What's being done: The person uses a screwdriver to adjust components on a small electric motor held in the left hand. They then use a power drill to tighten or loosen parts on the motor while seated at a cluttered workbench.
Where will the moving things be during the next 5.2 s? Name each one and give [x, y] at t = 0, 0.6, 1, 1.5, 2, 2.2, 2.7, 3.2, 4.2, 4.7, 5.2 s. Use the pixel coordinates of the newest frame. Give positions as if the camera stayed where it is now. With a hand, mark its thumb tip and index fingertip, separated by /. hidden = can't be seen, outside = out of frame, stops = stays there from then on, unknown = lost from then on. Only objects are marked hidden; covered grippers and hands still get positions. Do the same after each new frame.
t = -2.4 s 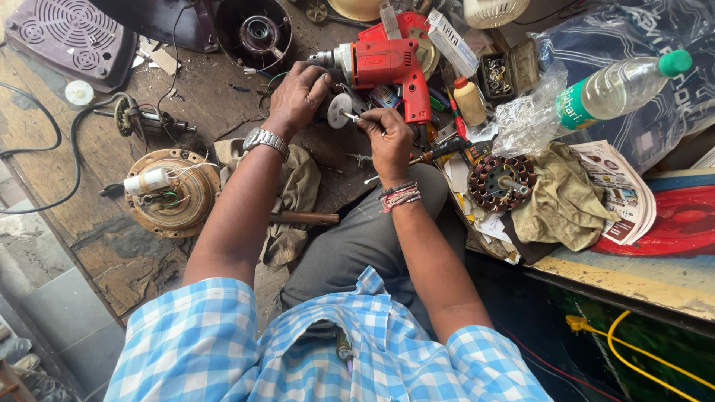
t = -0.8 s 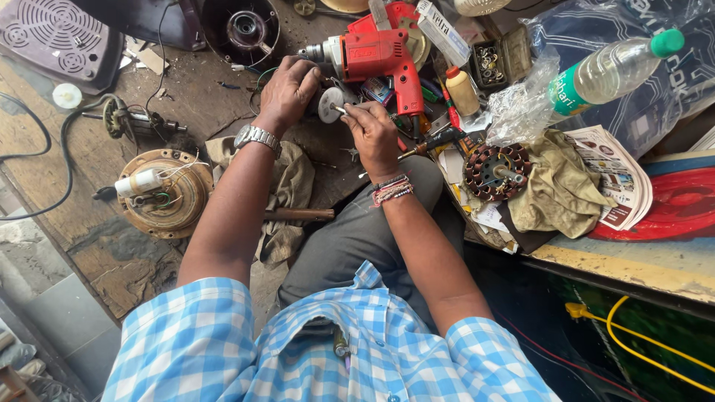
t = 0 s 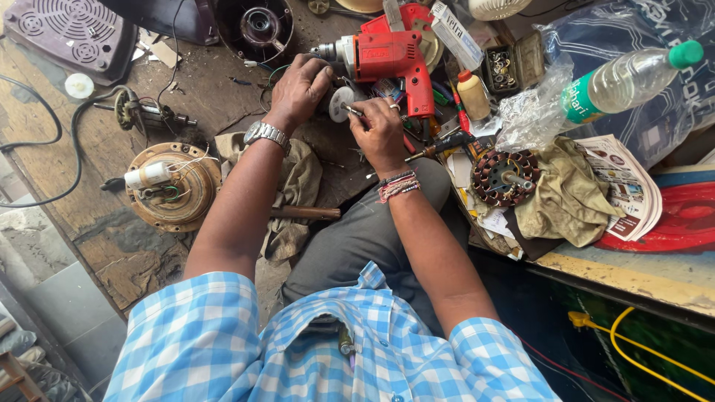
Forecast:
right hand: [351, 115]/[355, 106] [349, 115]/[354, 105] [348, 115]/[350, 105] [347, 114]/[352, 104] [354, 140]/[356, 132] [343, 153]/[341, 151] [369, 141]/[372, 131] [394, 127]/[381, 122] [375, 113]/[377, 105] [363, 119]/[367, 108] [362, 120]/[366, 108]

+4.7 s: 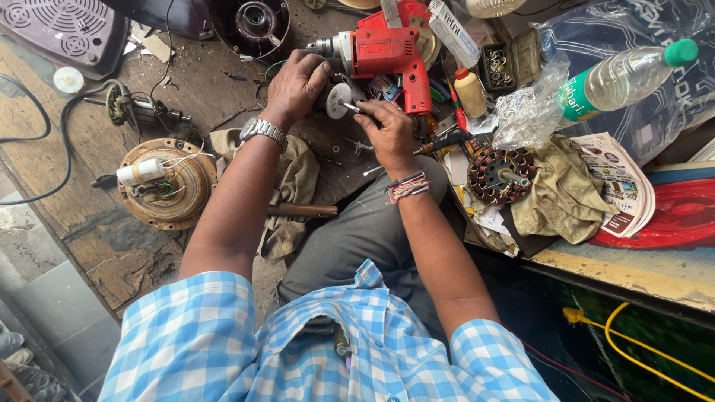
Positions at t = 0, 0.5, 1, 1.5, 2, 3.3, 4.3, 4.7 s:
right hand: [357, 115]/[361, 103] [356, 116]/[360, 103] [349, 112]/[352, 101] [384, 116]/[377, 110] [401, 134]/[391, 127] [372, 117]/[381, 116] [362, 114]/[363, 111] [351, 141]/[353, 144]

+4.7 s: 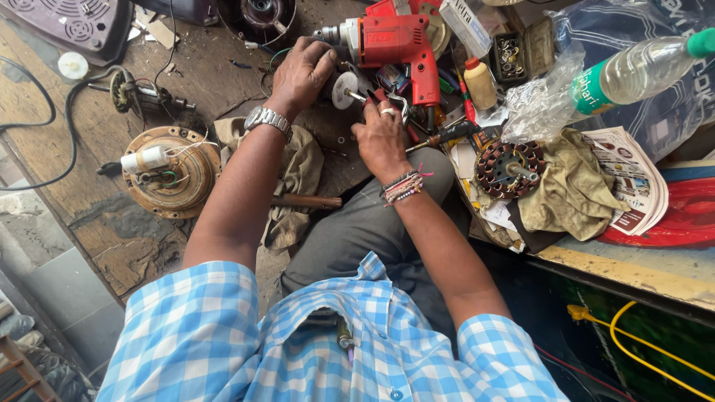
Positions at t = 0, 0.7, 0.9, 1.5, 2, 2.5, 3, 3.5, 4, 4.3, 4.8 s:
right hand: [356, 130]/[359, 133] [344, 140]/[349, 132] [342, 142]/[347, 133] [361, 114]/[364, 111] [364, 102]/[370, 96] [359, 104]/[364, 94] [357, 106]/[365, 92] [356, 103]/[358, 93] [357, 110]/[365, 89] [357, 103]/[360, 95] [357, 102]/[360, 94]

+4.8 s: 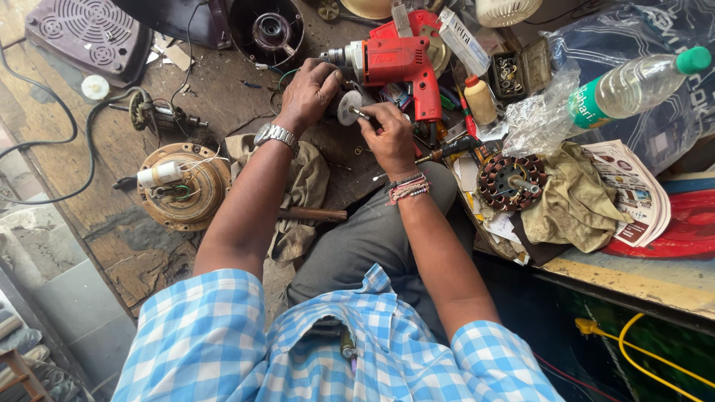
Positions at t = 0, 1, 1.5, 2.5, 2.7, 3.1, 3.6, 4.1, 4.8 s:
right hand: [361, 119]/[364, 111] [353, 118]/[362, 103] [366, 120]/[372, 112] [426, 85]/[430, 85] [499, 64]/[506, 56] [529, 62]/[527, 57] [523, 75]/[512, 68] [514, 83]/[507, 77] [509, 79]/[516, 72]

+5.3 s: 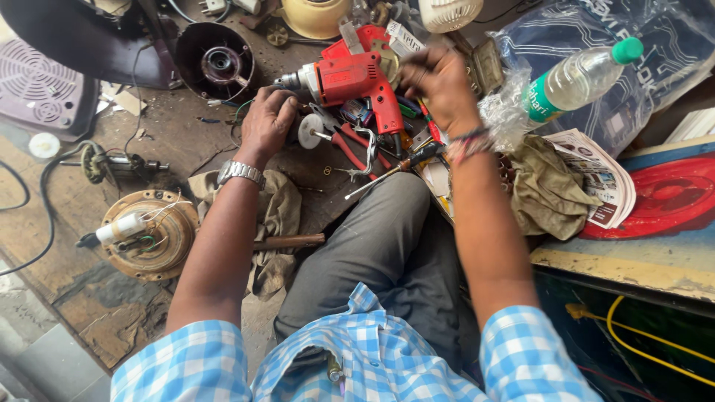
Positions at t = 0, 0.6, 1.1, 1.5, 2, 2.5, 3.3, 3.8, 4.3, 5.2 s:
right hand: [406, 69]/[405, 65] [405, 95]/[400, 85] [391, 108]/[394, 97] [338, 135]/[345, 127] [331, 140]/[336, 131] [331, 142]/[337, 133] [330, 160]/[336, 152] [333, 170]/[336, 164] [336, 139]/[343, 134] [334, 170]/[336, 159]

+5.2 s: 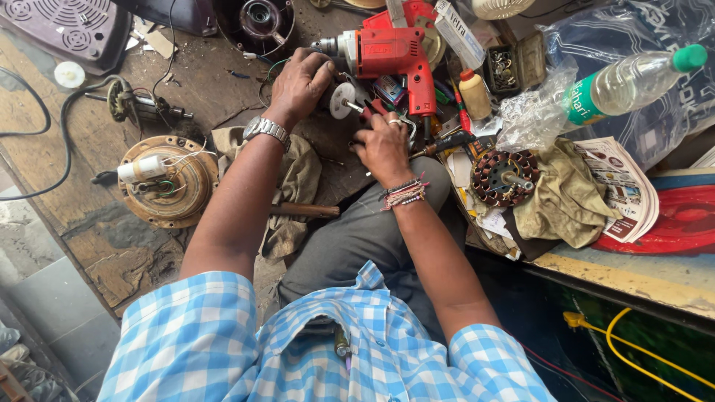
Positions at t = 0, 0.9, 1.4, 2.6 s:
bent metal bracket: [412, 131] [418, 121] [421, 116] [395, 116]
small brass washer: [352, 146] [358, 110] hidden hidden
right hand: [353, 148]/[357, 137] [360, 116]/[365, 108] [387, 114]/[398, 99] [390, 123]/[402, 123]

